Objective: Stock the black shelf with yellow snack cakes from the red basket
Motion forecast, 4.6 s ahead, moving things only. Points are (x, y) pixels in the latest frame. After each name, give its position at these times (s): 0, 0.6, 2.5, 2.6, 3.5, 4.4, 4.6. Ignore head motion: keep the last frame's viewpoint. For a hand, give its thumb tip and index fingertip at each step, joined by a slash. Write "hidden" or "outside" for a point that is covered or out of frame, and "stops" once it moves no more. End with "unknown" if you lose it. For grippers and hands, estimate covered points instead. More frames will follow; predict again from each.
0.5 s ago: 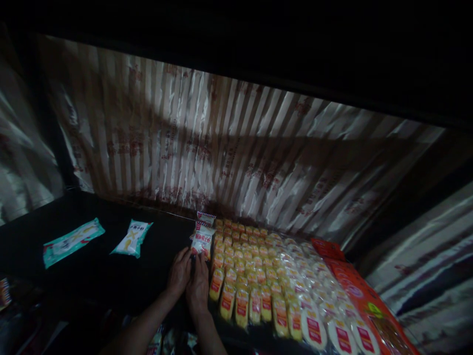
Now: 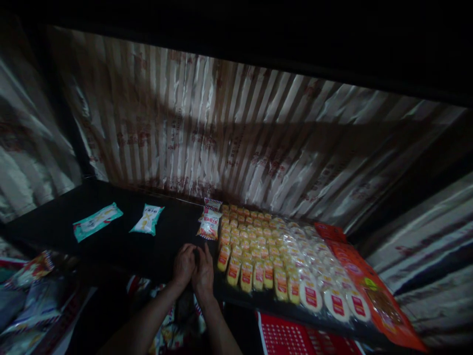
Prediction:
left hand: (189, 253)/(196, 249) (178, 295)/(186, 298) unknown
right hand: (197, 260)/(197, 248) (188, 308)/(182, 292) unknown

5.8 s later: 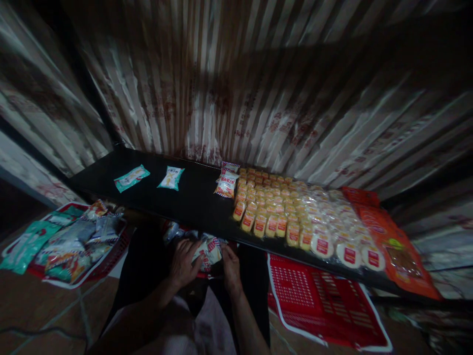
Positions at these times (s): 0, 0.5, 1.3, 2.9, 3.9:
white snack packet with red lettering and striped ends: (208, 252) (208, 252) (206, 248) (208, 223) (214, 212)
left hand: (201, 256)/(202, 243) (203, 246)/(205, 241) (197, 228)/(197, 225) (197, 227)/(194, 226) (213, 216)/(207, 211)
right hand: (221, 246)/(217, 246) (215, 245)/(210, 246) (220, 237)/(212, 242) (210, 234)/(213, 225) (211, 228)/(221, 216)

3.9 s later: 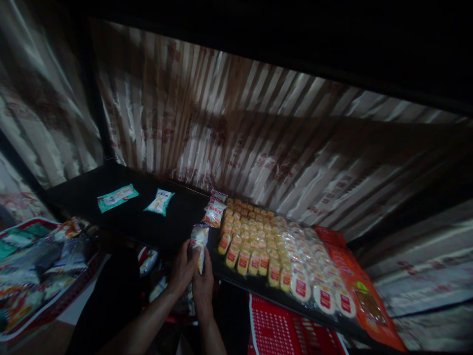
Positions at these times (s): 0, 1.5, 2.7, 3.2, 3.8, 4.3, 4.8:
white snack packet with red lettering and striped ends: (199, 244) (190, 237) (188, 237) (197, 238) (205, 235) (206, 226) (207, 222)
left hand: (197, 248)/(191, 241) (192, 237)/(190, 237) (186, 236)/(185, 237) (186, 238)/(190, 233) (197, 241)/(194, 234) (201, 237)/(197, 227) (201, 233)/(199, 224)
right hand: (194, 261)/(205, 247) (194, 255)/(198, 243) (189, 255)/(195, 240) (193, 248)/(201, 238) (205, 246)/(205, 239) (206, 242)/(214, 233) (204, 244)/(213, 232)

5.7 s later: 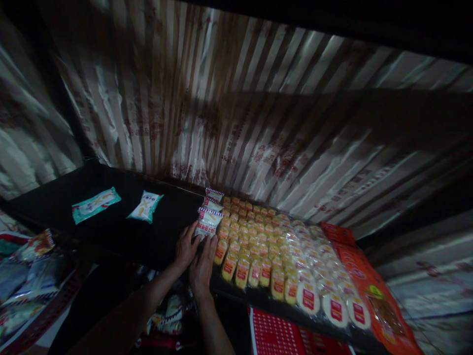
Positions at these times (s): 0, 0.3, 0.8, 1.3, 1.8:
left hand: (199, 235)/(199, 223) (199, 237)/(199, 224) (200, 237)/(200, 224) (200, 238)/(198, 224) (190, 247)/(193, 237)
right hand: (200, 253)/(210, 237) (200, 252)/(210, 236) (199, 252)/(210, 238) (199, 254)/(208, 239) (194, 262)/(203, 246)

